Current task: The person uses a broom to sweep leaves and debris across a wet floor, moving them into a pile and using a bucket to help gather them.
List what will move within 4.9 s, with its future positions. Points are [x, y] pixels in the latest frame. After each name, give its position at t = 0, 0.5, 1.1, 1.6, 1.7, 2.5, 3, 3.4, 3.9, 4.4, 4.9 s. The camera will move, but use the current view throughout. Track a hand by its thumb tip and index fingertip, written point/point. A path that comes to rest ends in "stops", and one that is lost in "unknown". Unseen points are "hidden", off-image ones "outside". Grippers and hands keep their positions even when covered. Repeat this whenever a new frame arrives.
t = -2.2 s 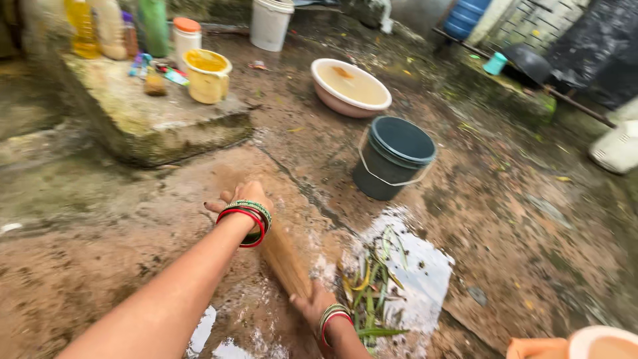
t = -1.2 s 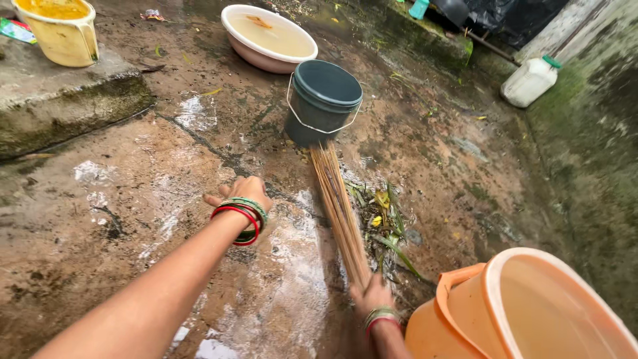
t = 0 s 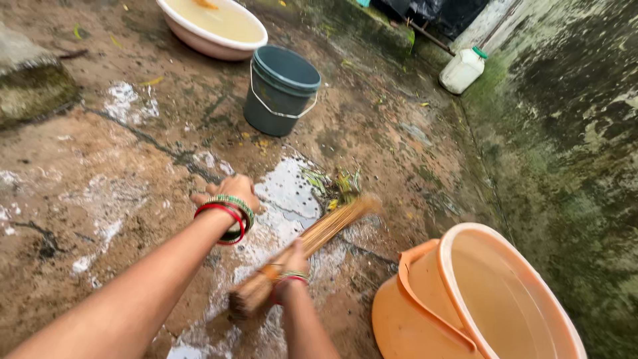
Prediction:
straw hand broom: [304, 246] [316, 241] [317, 214] [307, 167] [301, 136] [192, 160] [203, 141] [207, 140] [209, 136] [310, 138] [240, 129]
dark teal bucket: [281, 91] [281, 91] [281, 91] [281, 91] [281, 91] [281, 91] [281, 91] [281, 91] [265, 90] [163, 7] outside
pile of green and yellow leaves: [336, 187] [325, 181] [334, 176] stops
left hand: [257, 208]/[253, 197] [259, 198]/[258, 190] [249, 196]/[253, 188] [196, 181]/[193, 178] [167, 177]/[166, 172] [161, 132]/[149, 127] [274, 114]/[266, 95] [278, 116]/[279, 97] [253, 109]/[261, 112] [191, 37]/[193, 25] [167, 22]/[165, 1]
right hand: [301, 239]/[281, 248] [303, 244]/[294, 254] [305, 210]/[301, 227] [276, 171]/[291, 190] [255, 157]/[278, 172] [201, 182]/[215, 179] [233, 184]/[241, 171] [260, 197]/[272, 177] [250, 195]/[267, 185] [294, 149]/[303, 168] [243, 139]/[251, 158]

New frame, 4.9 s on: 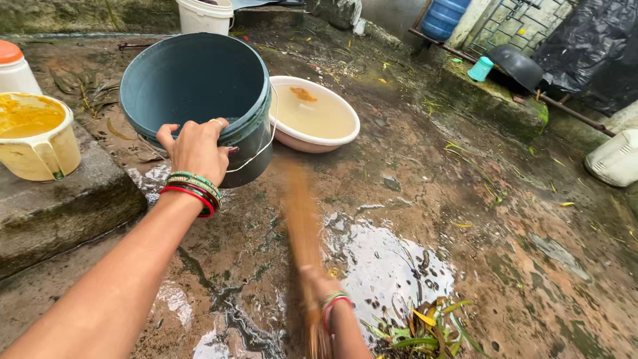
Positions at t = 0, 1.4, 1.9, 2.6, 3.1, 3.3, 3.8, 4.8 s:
straw hand broom: [305, 249] [388, 278] [419, 318] [396, 269] [469, 304] outside outside outside
dark teal bucket: [201, 105] [272, 175] [282, 189] [277, 193] stops
left hand: [222, 148]/[224, 125] [270, 207]/[284, 195] [304, 240]/[318, 217] [362, 284]/[354, 279] [389, 316]/[385, 316] [382, 347]/[376, 338] [353, 300]/[349, 291] [376, 292]/[370, 278]
right hand: [305, 269]/[313, 287] [370, 310]/[389, 319] [404, 344]/outside [364, 286]/[391, 291] [416, 287]/[426, 317] [415, 325]/outside [353, 315]/[348, 332] [445, 356]/outside

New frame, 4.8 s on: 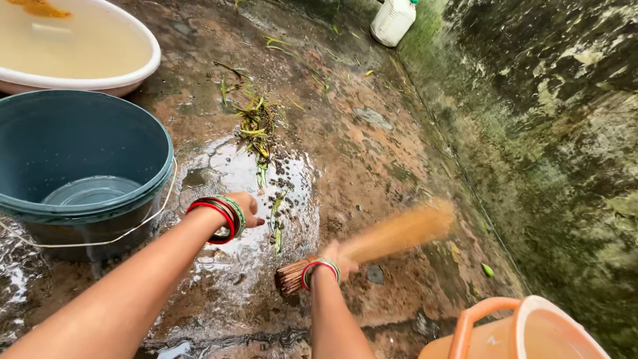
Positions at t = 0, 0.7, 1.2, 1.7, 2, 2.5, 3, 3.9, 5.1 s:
straw hand broom: [369, 243] [325, 243] [279, 231] [270, 223] [273, 229] [320, 198] [351, 184] [297, 160] [389, 213]
pile of green and yellow leaves: [257, 125] [257, 125] [257, 125] [257, 125] [257, 125] [279, 99] [262, 104] stops
left hand: [261, 225]/[250, 214] [250, 226]/[240, 215] [245, 223]/[237, 213] [259, 223]/[248, 214] [260, 219]/[251, 214] [253, 215]/[243, 211] [284, 182]/[267, 175] [288, 172]/[279, 170] [324, 187]/[319, 184]
right hand: [333, 242]/[349, 267] [289, 245]/[305, 260] [257, 256]/[290, 248] [290, 296]/[310, 270] [315, 289]/[330, 268] [312, 218]/[327, 221] [325, 206]/[337, 205] [273, 197]/[292, 184] [357, 229]/[372, 240]

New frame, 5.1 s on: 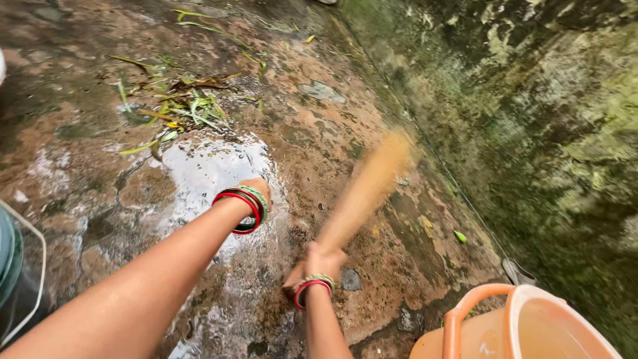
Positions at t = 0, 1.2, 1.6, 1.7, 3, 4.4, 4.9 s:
straw hand broom: [346, 219] [412, 266] [354, 177] [330, 163] [384, 167] [289, 162] [297, 152]
left hand: [267, 205]/[261, 201] [297, 180]/[307, 180] [268, 164]/[275, 162] [267, 157]/[273, 157] [347, 158]/[352, 157] [284, 145]/[283, 137] [288, 124]/[286, 120]
right hand: [313, 247]/[332, 253] [365, 251]/[378, 273] [324, 201]/[340, 201] [312, 199]/[326, 194] [386, 210]/[398, 202] [268, 207]/[291, 186] [303, 195]/[315, 178]

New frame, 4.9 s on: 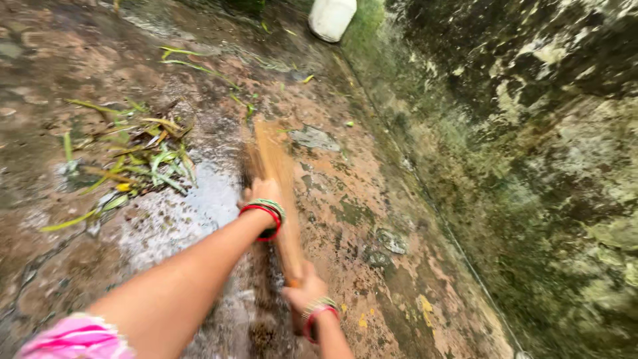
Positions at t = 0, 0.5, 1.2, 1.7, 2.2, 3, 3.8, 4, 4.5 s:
straw hand broom: [286, 229] [300, 177] [352, 200] [256, 119] [373, 174] [429, 197] [369, 165] [313, 120] [283, 102]
left hand: [276, 196]/[274, 190] [301, 185]/[293, 176] [272, 158]/[273, 154] [304, 134]/[301, 130] [352, 142]/[345, 138] [388, 150]/[387, 149] [319, 120]/[317, 115] [312, 114]/[310, 111] [298, 102]/[297, 98]
right hand: [287, 291]/[306, 264] [280, 267]/[294, 258] [326, 224]/[336, 226] [286, 184]/[286, 168] [354, 209]/[371, 202] [422, 228]/[438, 225] [357, 185]/[362, 187] [310, 164]/[313, 161] [310, 159]/[315, 144]

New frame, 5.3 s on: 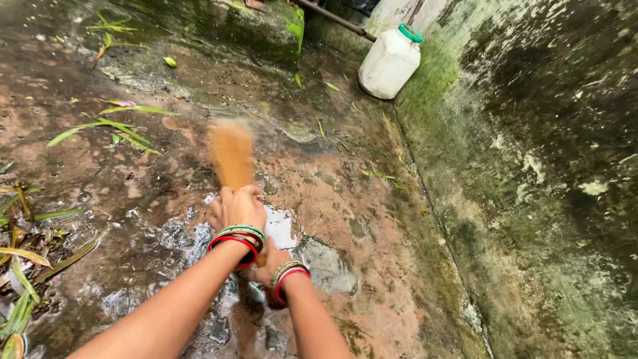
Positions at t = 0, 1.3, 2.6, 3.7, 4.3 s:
straw hand broom: [237, 179] [401, 242] [388, 195] [253, 97] [310, 147]
left hand: [257, 204]/[257, 194] [382, 196]/[374, 186] [314, 140]/[311, 136] [300, 118]/[296, 111] [295, 119]/[287, 111]
right hand: [259, 275]/[268, 253] [386, 293]/[408, 276] [399, 238]/[411, 221] [291, 160]/[296, 145] [289, 197]/[293, 195]

